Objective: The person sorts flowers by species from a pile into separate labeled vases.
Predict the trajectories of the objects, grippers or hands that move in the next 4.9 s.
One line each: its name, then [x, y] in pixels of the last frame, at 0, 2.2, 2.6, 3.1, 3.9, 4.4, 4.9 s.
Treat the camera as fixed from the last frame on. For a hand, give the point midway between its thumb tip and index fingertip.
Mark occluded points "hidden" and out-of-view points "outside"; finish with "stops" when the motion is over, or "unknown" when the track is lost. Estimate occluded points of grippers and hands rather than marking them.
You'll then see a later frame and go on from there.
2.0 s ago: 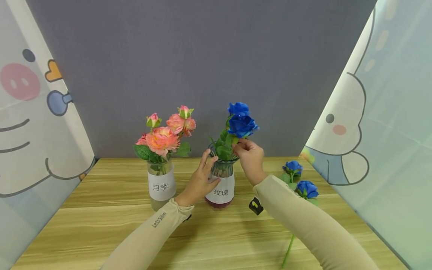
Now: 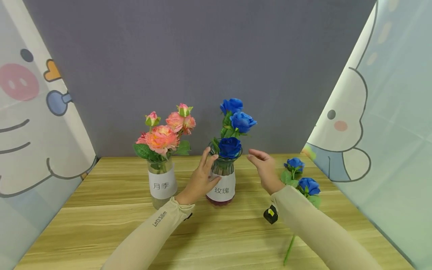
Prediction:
blue rose: [309, 187] [309, 187] [307, 186] [305, 187] [313, 170] [319, 159] [330, 148]
right hand: [249, 154] [309, 201] [308, 201] [303, 204] [310, 186] [316, 174] [324, 161]

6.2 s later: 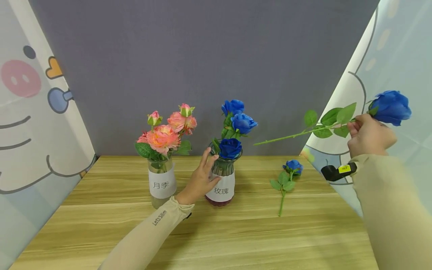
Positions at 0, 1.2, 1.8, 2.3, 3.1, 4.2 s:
blue rose: [390, 107] [355, 92] [336, 78] [320, 76] [297, 88] [288, 103]
right hand: [369, 114] [336, 105] [320, 96] [307, 95] [284, 107] [276, 119]

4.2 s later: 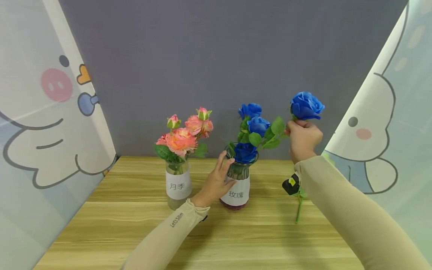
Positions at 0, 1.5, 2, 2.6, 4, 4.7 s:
blue rose: [306, 106] [286, 89] [280, 99] [278, 108] [269, 129] [266, 127]
right hand: [294, 122] [283, 112] [276, 120] [267, 125] [258, 143] [259, 141]

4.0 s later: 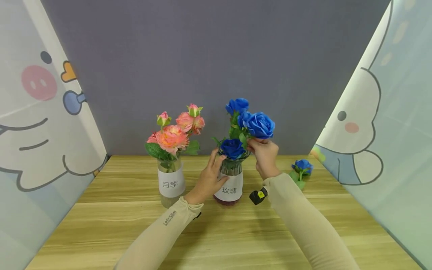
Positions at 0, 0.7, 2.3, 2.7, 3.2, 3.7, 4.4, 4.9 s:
blue rose: [302, 167] [302, 167] [302, 167] [302, 167] [300, 167] [297, 165] [309, 158] [354, 179]
right hand: [250, 139] [251, 137] [299, 192] [295, 199] [293, 201] [292, 197] [288, 188] [300, 184]

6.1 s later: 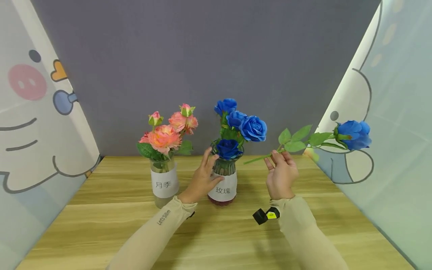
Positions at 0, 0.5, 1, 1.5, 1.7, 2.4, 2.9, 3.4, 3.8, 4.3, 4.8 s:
blue rose: [354, 135] [359, 119] [346, 104] [319, 104] [314, 103] [288, 87] [289, 88] [293, 92] [302, 97] [293, 103] [279, 110]
right hand: [281, 152] [281, 138] [269, 135] [253, 138] [250, 140] [245, 140] [245, 137] [251, 131] [260, 126] [256, 134] [249, 140]

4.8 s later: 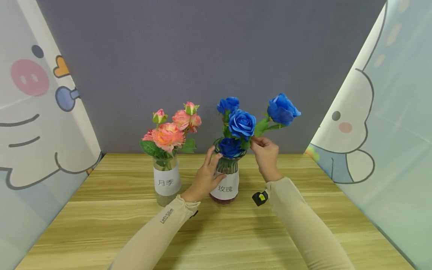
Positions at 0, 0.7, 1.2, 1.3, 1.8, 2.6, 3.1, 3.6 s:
blue rose: [283, 110] [292, 110] [291, 88] [293, 81] [269, 100] [281, 122] [284, 125] hidden
right hand: [252, 140] [257, 138] [259, 127] [260, 124] [246, 136] [249, 144] [267, 132] unknown

